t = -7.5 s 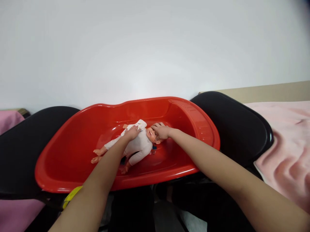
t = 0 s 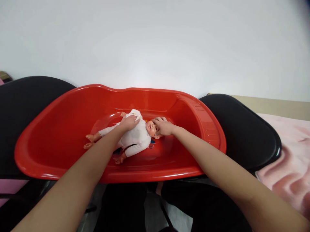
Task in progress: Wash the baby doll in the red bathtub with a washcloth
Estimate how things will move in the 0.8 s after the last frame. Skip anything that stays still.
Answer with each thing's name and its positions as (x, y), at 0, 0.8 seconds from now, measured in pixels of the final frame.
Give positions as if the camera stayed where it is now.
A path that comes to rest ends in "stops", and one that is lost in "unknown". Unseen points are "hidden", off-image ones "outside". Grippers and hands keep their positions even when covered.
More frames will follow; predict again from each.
white washcloth: (134, 116) (126, 119)

